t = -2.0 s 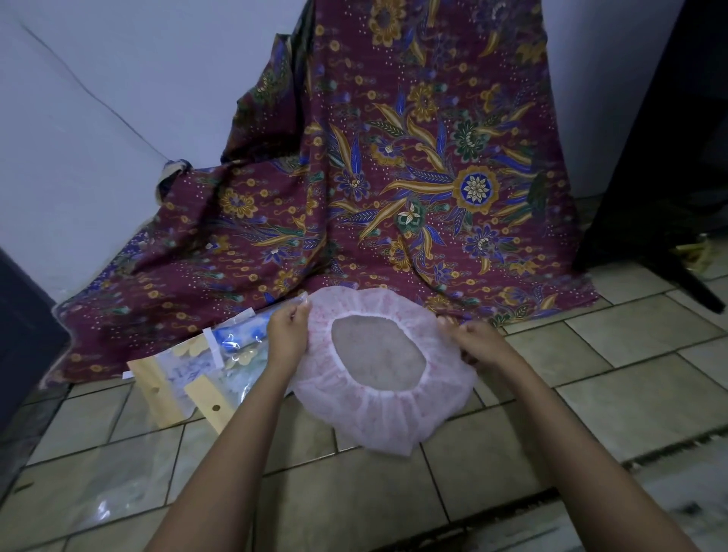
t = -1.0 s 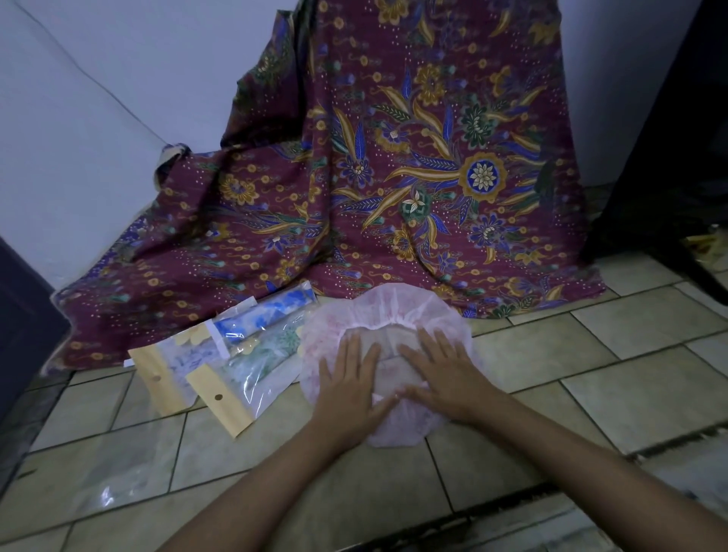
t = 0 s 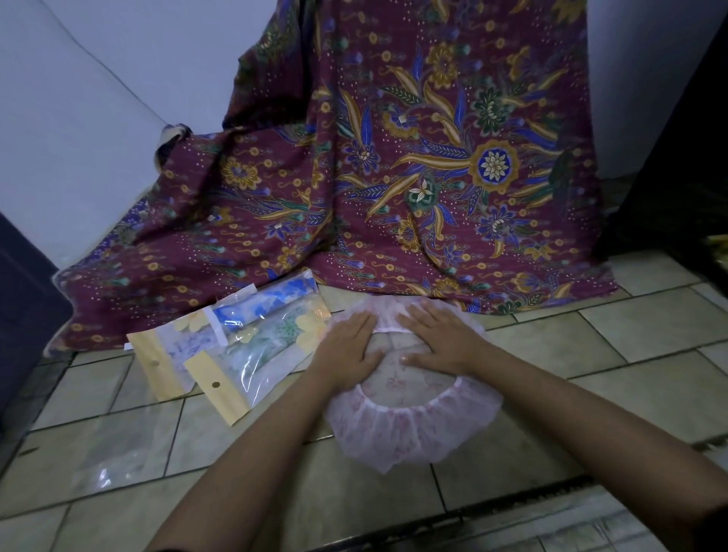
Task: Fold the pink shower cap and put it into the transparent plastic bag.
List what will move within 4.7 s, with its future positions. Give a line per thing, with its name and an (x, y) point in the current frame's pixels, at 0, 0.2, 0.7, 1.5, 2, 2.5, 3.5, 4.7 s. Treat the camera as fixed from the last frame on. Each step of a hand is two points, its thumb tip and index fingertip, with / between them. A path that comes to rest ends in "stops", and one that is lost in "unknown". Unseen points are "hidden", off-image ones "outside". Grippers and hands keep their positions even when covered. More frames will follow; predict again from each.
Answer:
pink shower cap: (407, 381) (407, 381) (407, 380) (411, 379) (417, 387) (416, 387) (410, 342) (415, 357)
left hand: (384, 347)/(374, 312) (386, 351)/(374, 313) (391, 335)/(388, 307) (385, 418)/(391, 345) (371, 394)/(383, 336) (337, 423)/(362, 369) (320, 341)/(313, 365) (406, 359)/(397, 315)
right hand: (403, 357)/(396, 312) (402, 361)/(391, 315) (393, 343)/(392, 315) (409, 412)/(403, 339) (430, 426)/(410, 352) (496, 452)/(455, 368) (484, 335)/(519, 359) (397, 350)/(390, 313)

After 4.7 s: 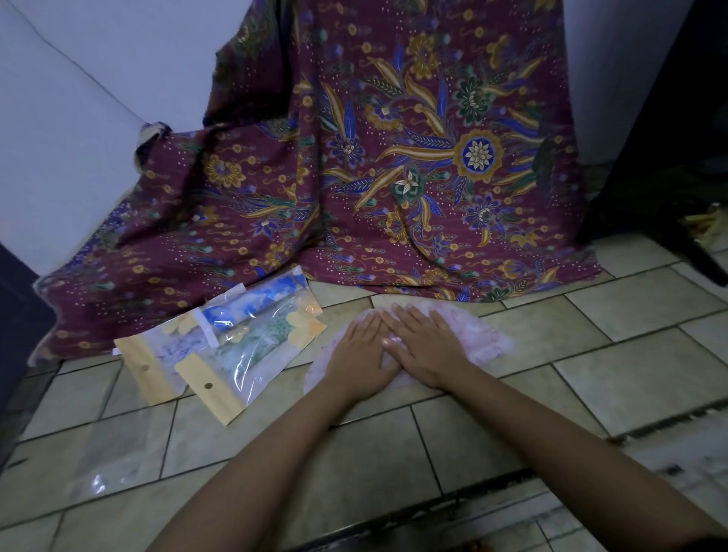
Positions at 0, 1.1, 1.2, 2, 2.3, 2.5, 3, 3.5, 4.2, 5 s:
pink shower cap: (407, 347) (407, 356) (404, 347) (367, 338) (374, 332) (378, 327) stops
left hand: (398, 349)/(388, 307) (362, 383)/(368, 344) (366, 391)/(373, 348) (420, 412)/(402, 381) (424, 396)/(398, 400) (420, 386)/(397, 390) (396, 377)/(394, 381) (398, 376)/(393, 372) (386, 400)/(397, 386) (393, 375)/(391, 373)
right hand: (389, 341)/(381, 305) (447, 343)/(454, 304) (442, 313)/(443, 278) (454, 402)/(426, 393) (448, 414)/(430, 385) (443, 401)/(431, 381) (432, 357)/(432, 357) (427, 351)/(426, 341) (433, 393)/(429, 377) (432, 374)/(423, 371)

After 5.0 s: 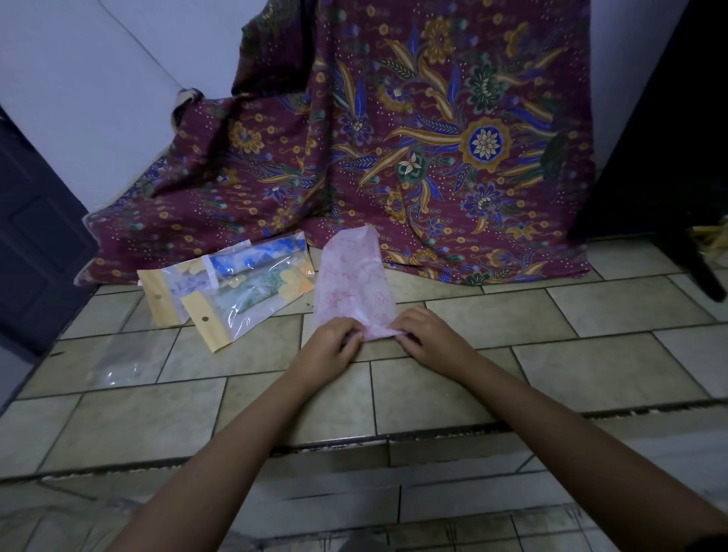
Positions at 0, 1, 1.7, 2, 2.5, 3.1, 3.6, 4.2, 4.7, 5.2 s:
pink shower cap: (354, 288) (357, 291) (359, 292) (359, 292) (362, 293) (364, 296) (371, 302) (367, 296) (365, 303) (362, 301)
left hand: (360, 334)/(360, 333) (357, 315)/(345, 307) (363, 337)/(359, 326) (353, 316)/(350, 319) (338, 316)/(338, 306) (361, 340)/(353, 325) (351, 309)/(344, 315) (361, 329)/(359, 331) (343, 353)/(365, 328) (367, 334)/(364, 324)
right hand: (396, 339)/(390, 336) (400, 338)/(396, 326) (389, 337)/(389, 328) (389, 309)/(391, 314) (387, 309)/(387, 306) (379, 336)/(385, 318) (388, 307)/(394, 302) (383, 307)/(369, 300) (362, 300)/(353, 282) (360, 291)/(365, 272)

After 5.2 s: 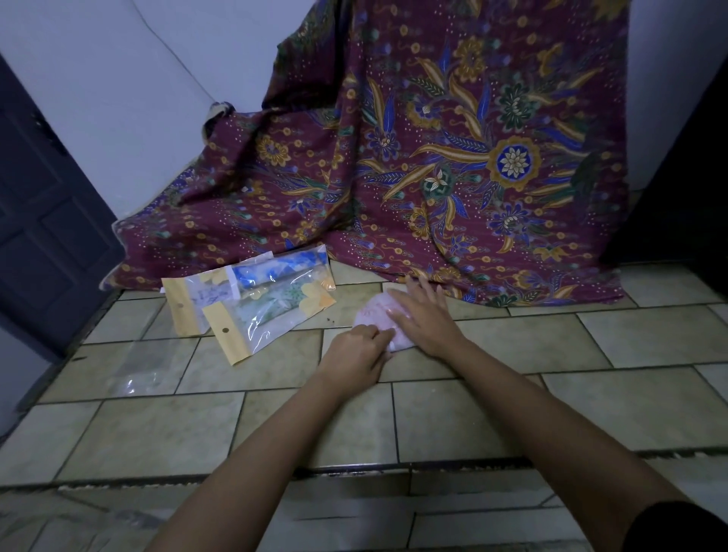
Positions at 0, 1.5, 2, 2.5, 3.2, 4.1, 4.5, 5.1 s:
pink shower cap: (384, 319) (399, 326) (402, 329) (388, 346) (298, 351) (279, 337) (303, 331) (354, 334)
transparent plastic bag: (146, 366) (146, 366) (146, 366) (146, 366) (146, 366) (147, 399) (146, 303) (255, 235)
left hand: (389, 354)/(385, 343) (384, 321)/(365, 318) (374, 343)/(374, 339) (365, 333)/(361, 327) (164, 367)/(149, 351) (134, 368)/(137, 370) (163, 319)/(168, 317) (283, 272)/(295, 271)
right hand: (383, 308)/(388, 289) (408, 316)/(412, 320) (405, 318)/(433, 304) (398, 348)/(428, 342) (321, 348)/(336, 350) (301, 359)/(299, 356) (310, 353)/(314, 355) (356, 356)/(354, 355)

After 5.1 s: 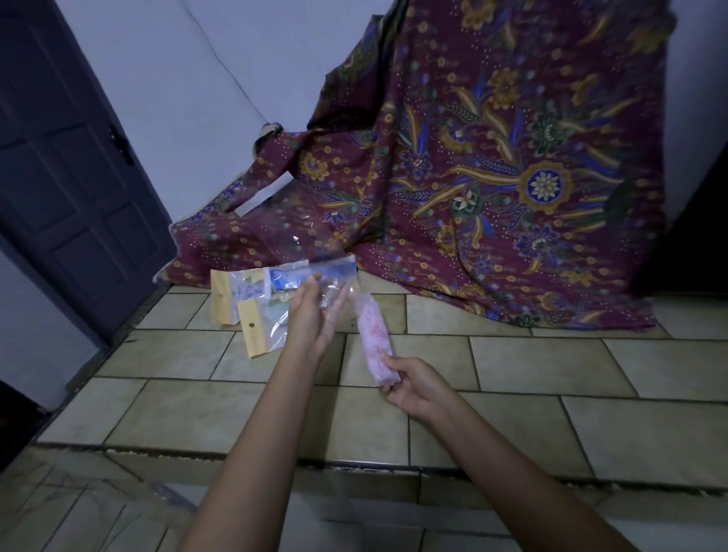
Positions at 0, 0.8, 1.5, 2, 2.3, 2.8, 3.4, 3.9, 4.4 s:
pink shower cap: (375, 339) (385, 327) (390, 329) (399, 315) (402, 304) (402, 292) stops
transparent plastic bag: (293, 239) (319, 220) (358, 227) (380, 258) (389, 276) (397, 283) (407, 290) (403, 293) (403, 286)
left hand: (314, 276)/(325, 276) (349, 267)/(342, 259) (370, 277)/(360, 261) (389, 292)/(379, 281) (400, 311)/(389, 296) (409, 320)/(403, 311) (420, 324)/(413, 312) (410, 325)/(399, 314) (399, 333)/(393, 302)
right hand: (376, 360)/(374, 359) (387, 356)/(385, 349) (395, 355)/(391, 352) (401, 340)/(397, 336) (412, 330)/(417, 326) (419, 330)/(429, 320) (419, 318)/(432, 312) (417, 329)/(416, 307) (423, 341)/(423, 314)

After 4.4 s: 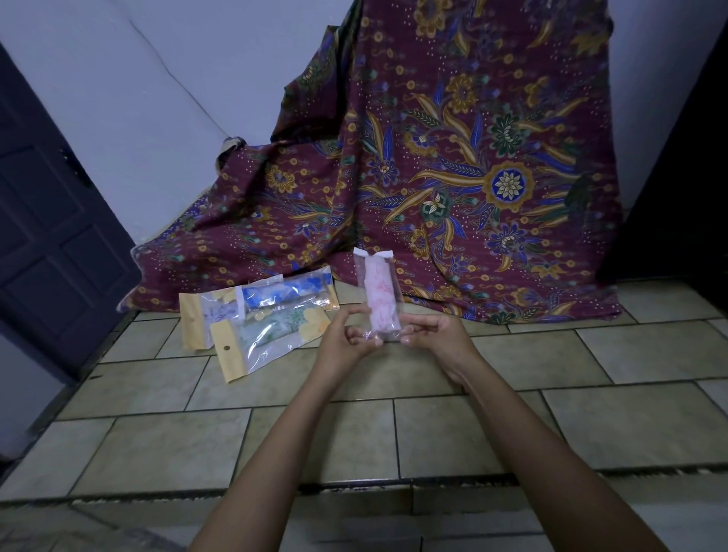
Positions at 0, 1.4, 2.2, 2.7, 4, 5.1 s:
pink shower cap: (381, 296) (329, 295) (316, 285) (294, 296) (319, 268) (315, 286)
transparent plastic bag: (379, 296) (326, 292) (313, 284) (289, 293) (320, 266) (312, 283)
yellow-topped packet with green cap: (273, 331) (273, 331) (276, 328) (281, 341) (258, 314) (295, 318)
clear packet with blue cap: (286, 290) (286, 290) (286, 290) (286, 290) (282, 263) (287, 296)
yellow-topped packet with purple cap: (224, 308) (224, 308) (224, 308) (224, 308) (243, 291) (286, 293)
left hand: (379, 343)/(370, 312) (341, 328)/(324, 306) (256, 321)/(232, 316) (237, 318)/(250, 318) (228, 300)/(222, 314) (252, 297)/(249, 301)
right hand: (404, 348)/(401, 321) (363, 324)/(360, 327) (351, 284)/(352, 275) (325, 289)/(321, 285) (335, 293)/(332, 282) (345, 286)/(341, 276)

